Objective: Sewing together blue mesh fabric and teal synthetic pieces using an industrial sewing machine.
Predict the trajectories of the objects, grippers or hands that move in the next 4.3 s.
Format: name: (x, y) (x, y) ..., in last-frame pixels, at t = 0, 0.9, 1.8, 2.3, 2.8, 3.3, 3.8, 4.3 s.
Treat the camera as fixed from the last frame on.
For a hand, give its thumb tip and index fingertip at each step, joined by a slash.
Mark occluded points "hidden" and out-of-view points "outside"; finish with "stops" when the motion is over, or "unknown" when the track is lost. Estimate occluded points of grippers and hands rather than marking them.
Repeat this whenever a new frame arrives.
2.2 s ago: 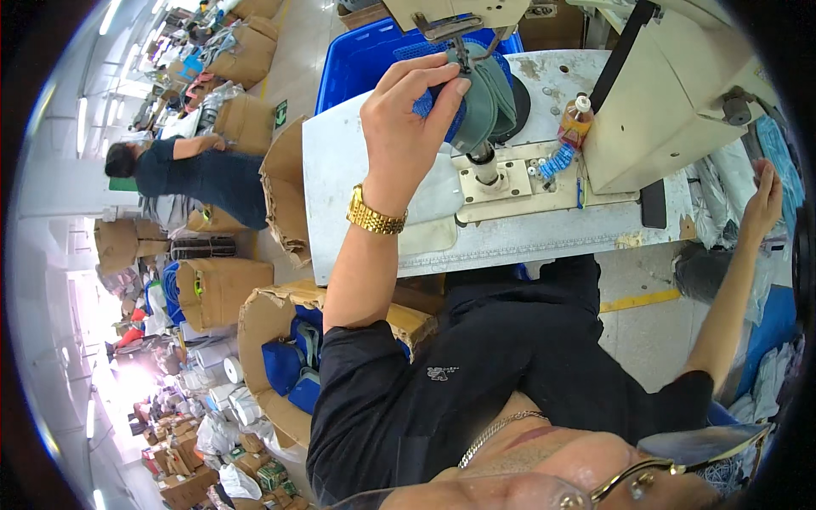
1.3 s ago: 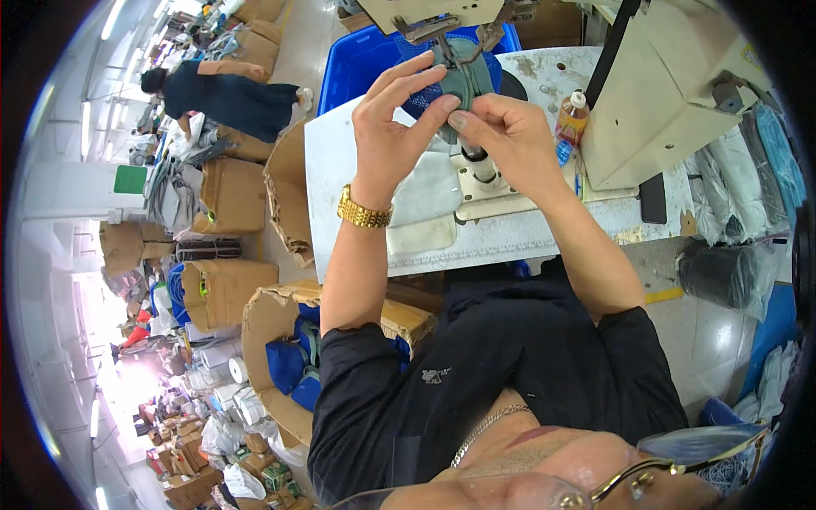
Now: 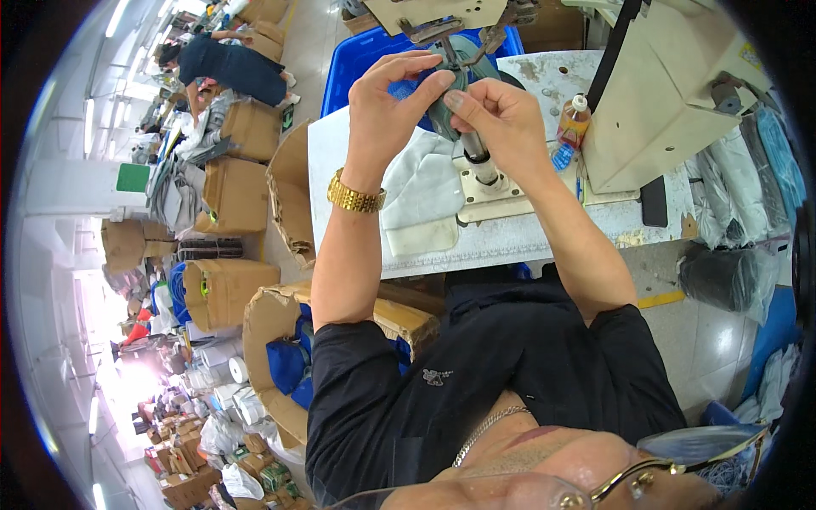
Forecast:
blue mesh pouch with teal trim: (449, 79) (439, 103) (450, 142) (452, 145) (446, 130) (441, 125) (447, 144) (441, 135)
left hand: (447, 82)/(438, 63) (444, 93)/(444, 77) (445, 91)/(444, 71) (452, 106)/(446, 75) (457, 119)/(450, 83) (458, 128)/(451, 91) (455, 125)/(449, 88) (455, 120)/(446, 80)
right hand: (450, 99)/(456, 112) (441, 143)/(457, 145) (467, 135)/(458, 119) (474, 142)/(461, 110) (471, 117)/(457, 98) (475, 116)/(460, 110) (470, 158)/(460, 156) (470, 139)/(462, 142)

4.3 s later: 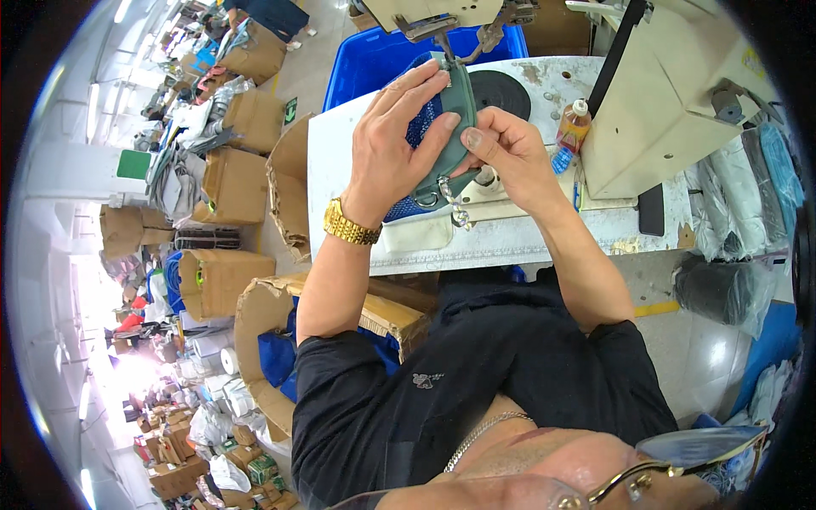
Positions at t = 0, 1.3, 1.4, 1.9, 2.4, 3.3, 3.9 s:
blue mesh pouch with teal trim: (437, 131) (425, 129) (425, 129) (417, 137) (447, 145) (469, 137) (453, 137)
left hand: (452, 117)/(445, 77) (450, 94)/(439, 59) (450, 90)/(438, 58) (442, 83)/(435, 53) (446, 85)/(439, 56) (494, 114)/(438, 52) (484, 103)/(451, 60)
right hand: (467, 136)/(458, 139) (461, 110)/(453, 106) (460, 111)/(452, 105) (454, 99)/(455, 110) (462, 87)/(461, 96) (482, 70)/(473, 70) (496, 74)/(478, 46)

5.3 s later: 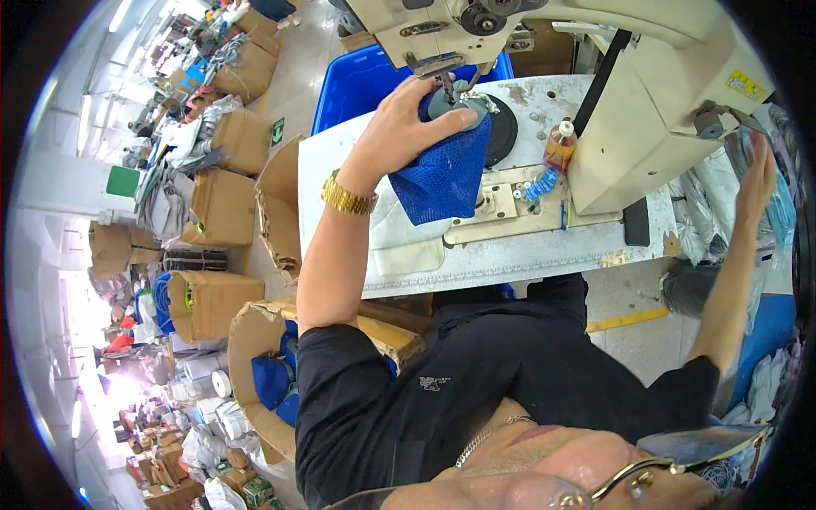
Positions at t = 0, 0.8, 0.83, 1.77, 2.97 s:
blue mesh pouch with teal trim: (446, 156) (458, 152) (457, 152) (447, 153) (433, 146)
left hand: (473, 119)/(456, 85) (453, 129)/(438, 114) (451, 127)/(435, 112) (440, 116)/(430, 101) (434, 106)/(426, 95)
right hand: (759, 144)/(757, 130) (469, 118)/(449, 115) (468, 119)/(450, 114) (464, 119)/(455, 108) unknown

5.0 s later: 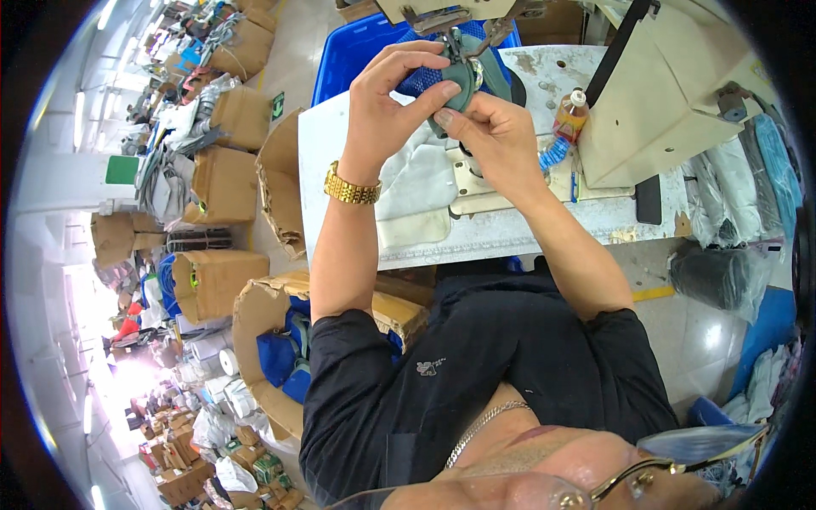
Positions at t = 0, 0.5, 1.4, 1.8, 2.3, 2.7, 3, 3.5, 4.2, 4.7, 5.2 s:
blue mesh pouch with teal trim: (451, 79) (449, 76) (444, 85) (444, 87) (425, 111) (429, 132) (429, 136) (429, 135) (420, 119) (426, 122) (421, 116)
left hand: (454, 88)/(446, 61) (448, 78)/(442, 55) (448, 68)/(435, 61) (444, 64)/(429, 64) (451, 80)/(447, 63) (445, 79)/(443, 58) (454, 108)/(442, 70) (453, 100)/(444, 63) (460, 112)/(441, 63) (455, 89)/(437, 49) (449, 104)/(440, 56)
right hand: (442, 116)/(461, 135) (435, 111)/(451, 129) (447, 99)/(461, 118) (452, 98)/(467, 115) (445, 151)/(449, 153) (456, 150)/(467, 160) (470, 165)/(471, 165) (470, 163)/(465, 157) (459, 139)/(450, 130) (460, 112)/(446, 105) (450, 125)/(445, 126)

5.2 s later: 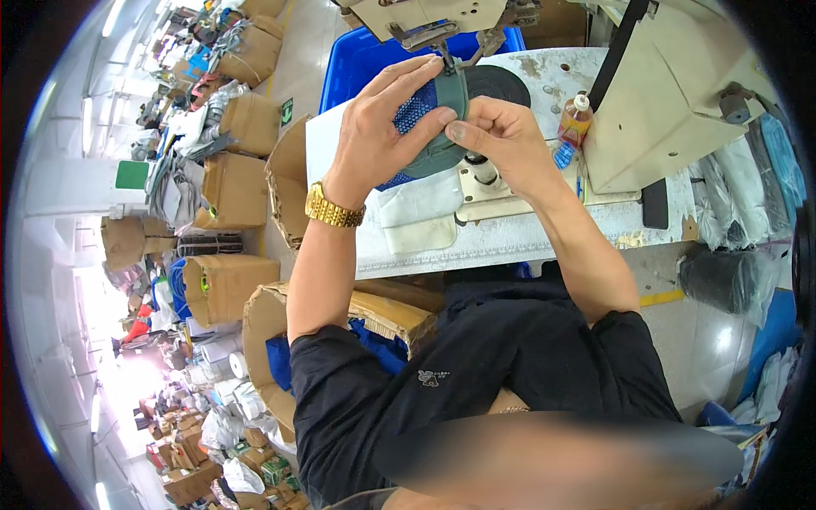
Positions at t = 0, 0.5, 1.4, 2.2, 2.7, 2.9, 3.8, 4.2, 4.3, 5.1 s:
blue mesh pouch with teal trim: (423, 125) (426, 123) (433, 145) (462, 150) (470, 147) (470, 147) (469, 140) (483, 134) (486, 131) (495, 121)
left hand: (450, 113)/(440, 65) (447, 92)/(437, 56) (442, 78)/(454, 59) (442, 88)/(441, 55) (444, 90)/(439, 53) (440, 82)/(437, 52) (438, 62)/(442, 42) (458, 51)/(461, 32) (460, 51)/(463, 31) (462, 46)/(459, 26)
right hand: (452, 133)/(448, 134) (453, 114)/(448, 118) (452, 90)/(464, 112) (460, 89)/(474, 95) (468, 78)/(467, 85) (466, 70)/(461, 75) (678, 39)/(655, 0) unknown

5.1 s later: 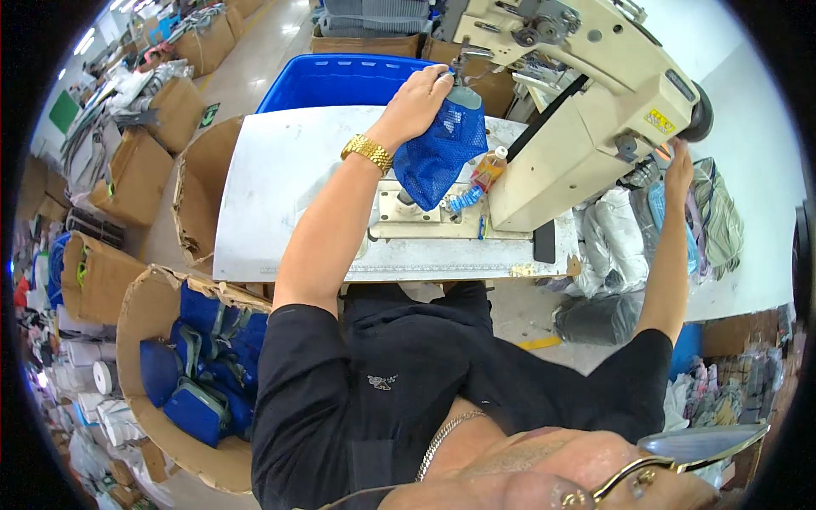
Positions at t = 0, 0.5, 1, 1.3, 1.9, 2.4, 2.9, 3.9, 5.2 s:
blue mesh pouch with teal trim: (442, 143) (443, 142) (475, 150) (454, 208) (439, 222) (365, 65) (369, 83) (420, 280) (385, 270)
left hand: (446, 79)/(443, 68) (449, 84)/(436, 64) (448, 137)/(447, 128) (444, 167)/(433, 173) (430, 188)/(433, 181) (393, 73)/(397, 70) (398, 87)/(397, 84) (386, 269)/(392, 265) (330, 251)/(357, 245)
right hand: (686, 136)/(679, 136) (700, 122)/(688, 127) (699, 102)/(698, 105) (702, 103)/(700, 96) (632, 137)/(634, 121) (444, 103)/(431, 107) (456, 109)/(443, 114) (447, 262)/(437, 264) (418, 296)/(413, 284)

